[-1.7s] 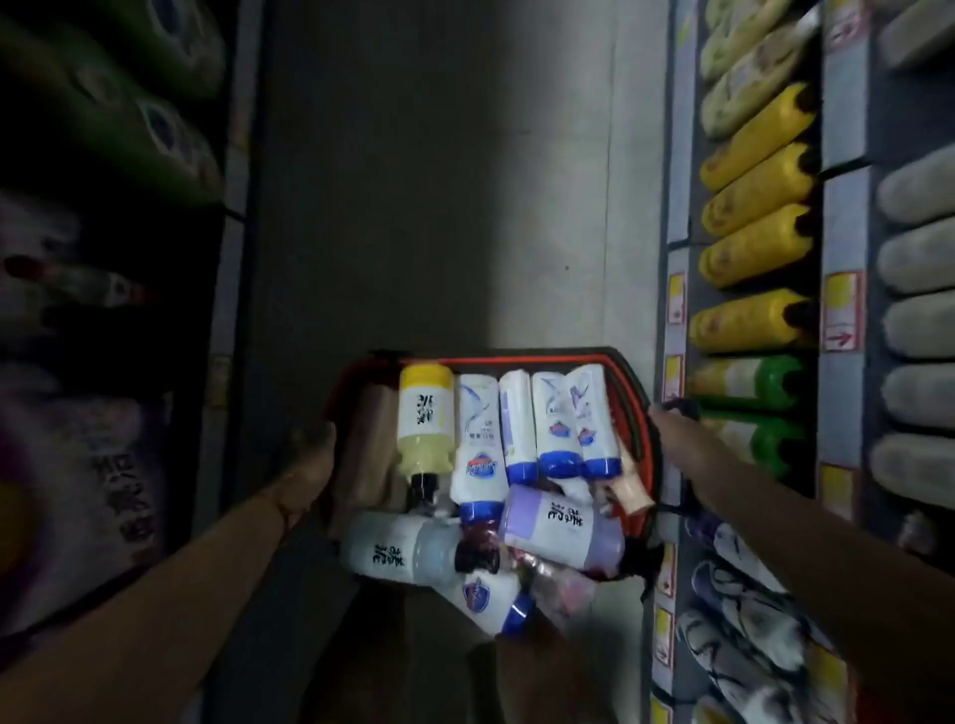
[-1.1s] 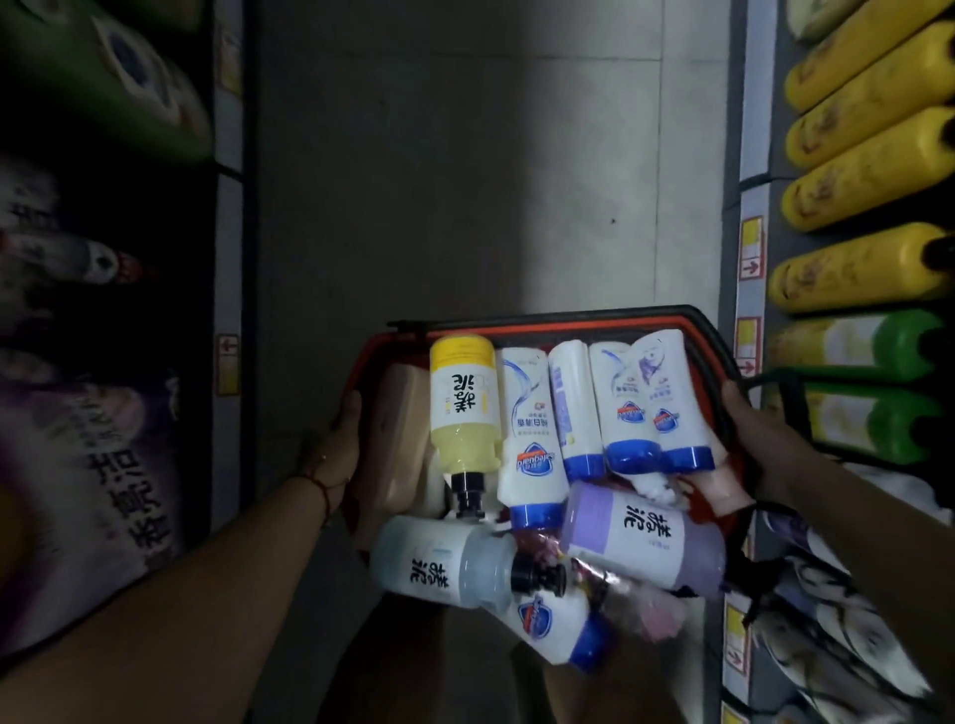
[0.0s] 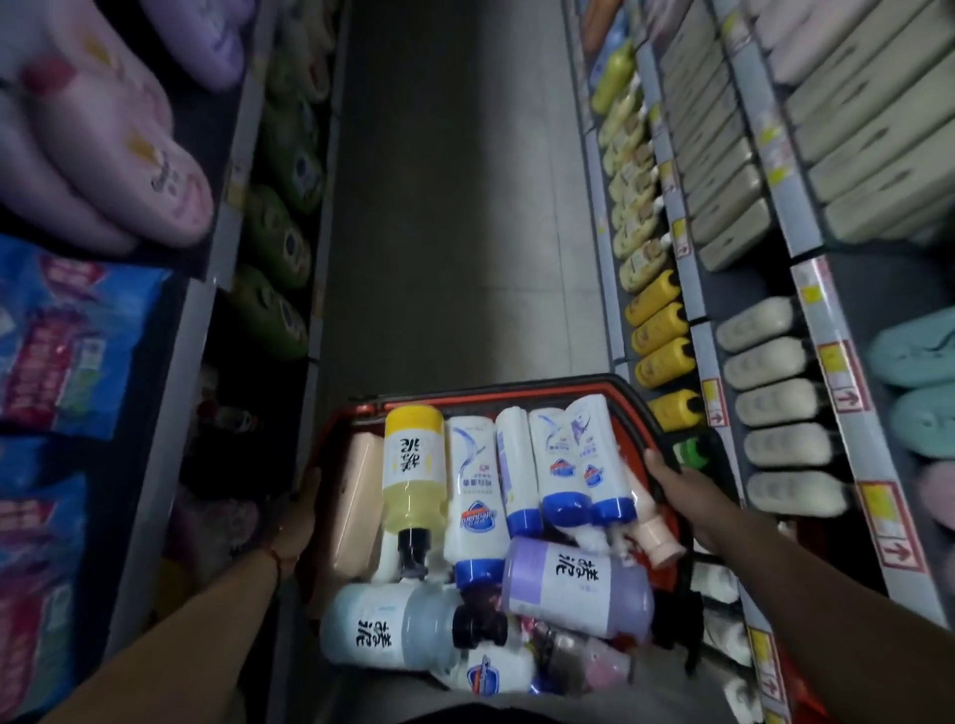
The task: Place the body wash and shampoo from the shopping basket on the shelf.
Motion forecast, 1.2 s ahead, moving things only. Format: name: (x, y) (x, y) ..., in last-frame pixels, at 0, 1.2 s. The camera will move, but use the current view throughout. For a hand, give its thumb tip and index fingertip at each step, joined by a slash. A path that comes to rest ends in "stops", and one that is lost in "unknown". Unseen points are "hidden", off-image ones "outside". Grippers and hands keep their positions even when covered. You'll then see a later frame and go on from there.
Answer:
red shopping basket: (500, 530) (465, 114)
right hand: (641, 442)/(647, 468) (587, 59)/(590, 103)

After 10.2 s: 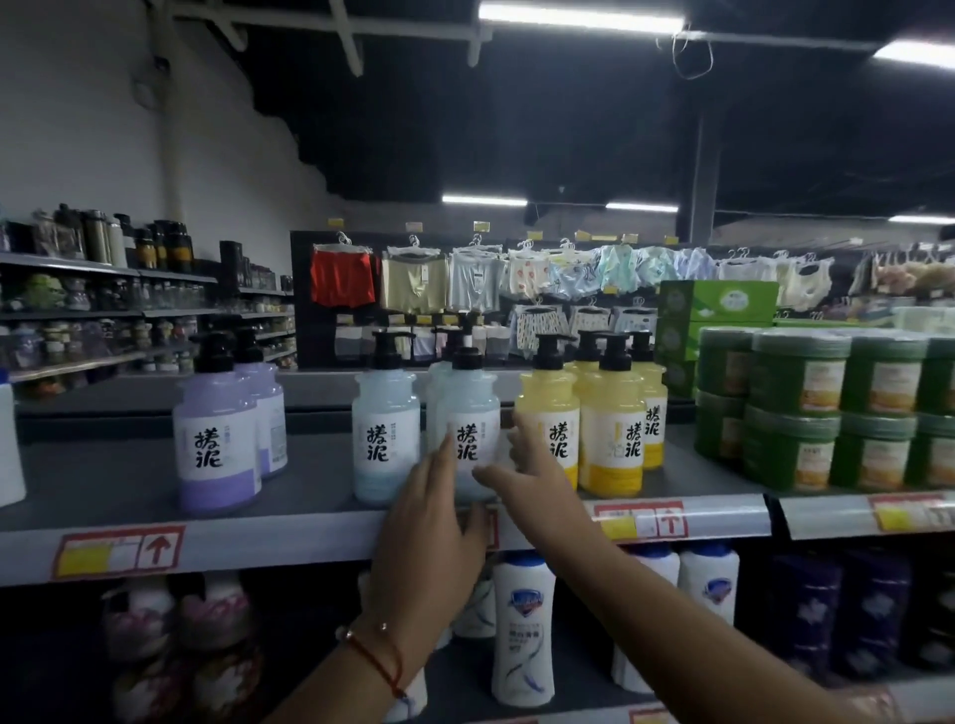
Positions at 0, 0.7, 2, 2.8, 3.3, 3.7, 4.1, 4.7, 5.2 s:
purple pump bottle: hidden outside outside (651, 623) (299, 478) (279, 421) (296, 417) (294, 418) (274, 423)
left hand: (482, 502)/(453, 426) outside outside (674, 686)/(618, 580) (316, 538)/(271, 460) (322, 478)/(283, 419) (336, 477)/(300, 432) (304, 484)/(306, 438) (295, 485)/(287, 420)
right hand: (476, 472)/(488, 416) outside outside (610, 618)/(630, 558) (288, 512)/(313, 447) (271, 445)/(292, 382) (292, 422)/(298, 396) (296, 457)/(295, 441) (293, 470)/(290, 445)

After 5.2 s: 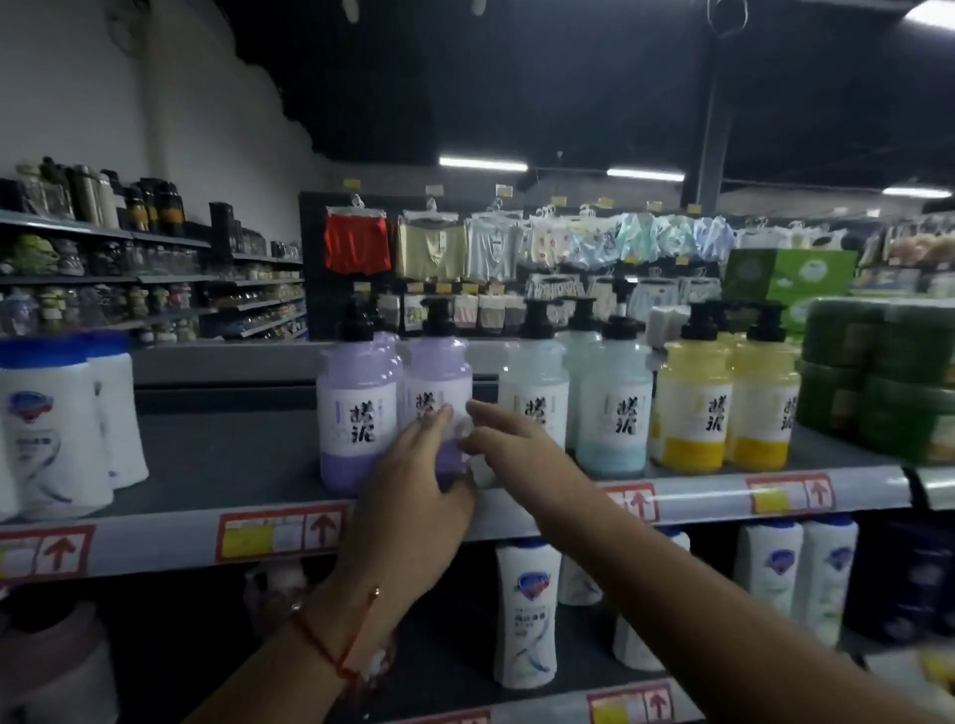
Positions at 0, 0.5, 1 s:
left hand: (469, 461)/(448, 392) outside outside
right hand: (468, 446)/(450, 419) outside outside

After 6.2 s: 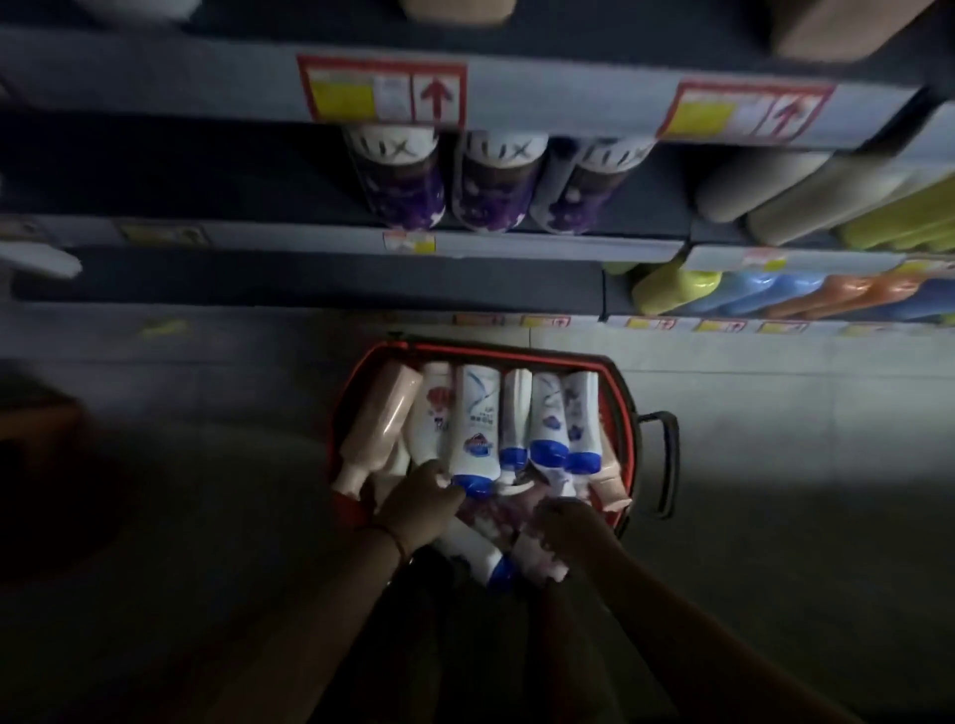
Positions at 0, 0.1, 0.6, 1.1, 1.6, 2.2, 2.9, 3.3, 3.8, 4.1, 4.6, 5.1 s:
large white bottle with blue cap: (476, 427) (476, 427) (476, 420) (468, 430) (428, 399) hidden hidden hidden hidden hidden hidden hidden
left hand: (461, 488)/(457, 469) (466, 466)/(463, 447) (488, 433)/(459, 436) (485, 431)/(466, 438) (317, 293)/(353, 312) unknown
right hand: (539, 521)/(536, 530) (508, 493)/(506, 501) (470, 453)/(471, 470) (490, 458)/(488, 464) (563, 378)/(537, 361) unknown

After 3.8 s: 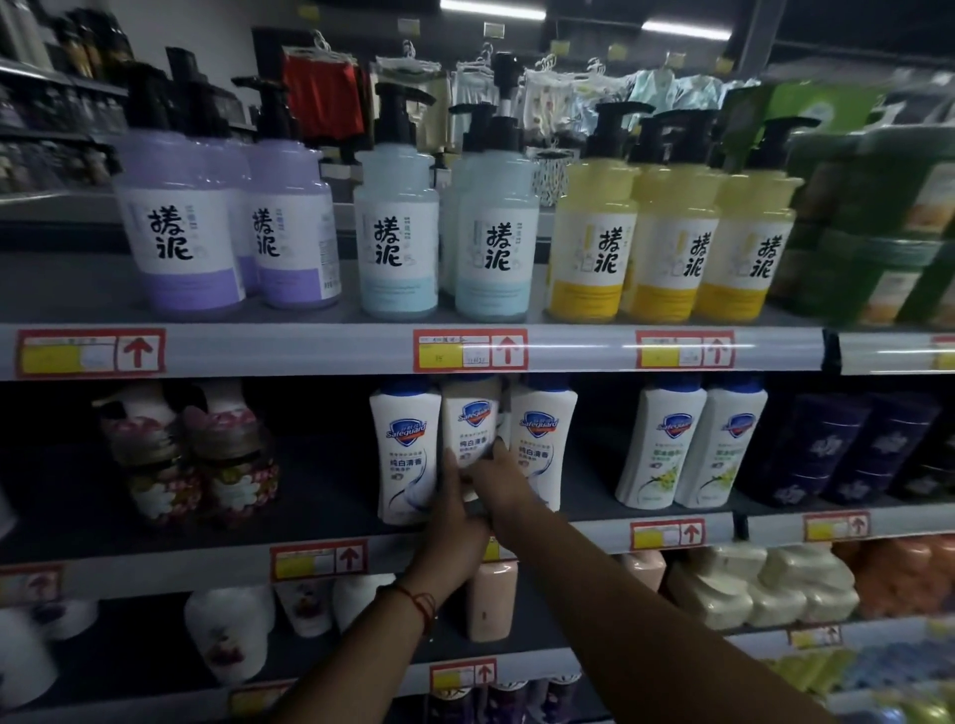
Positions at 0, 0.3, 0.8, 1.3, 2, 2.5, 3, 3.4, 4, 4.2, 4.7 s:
small white bottle with blue cap: outside outside outside outside outside outside (555, 694) (497, 529) (258, 314) (11, 228) (8, 214)
right hand: (459, 472)/(465, 455) (464, 478)/(468, 462) (536, 580)/(523, 565) outside outside outside outside/(547, 636) (522, 590)/(535, 480) (178, 349)/(208, 290) outside outside/(1, 206)

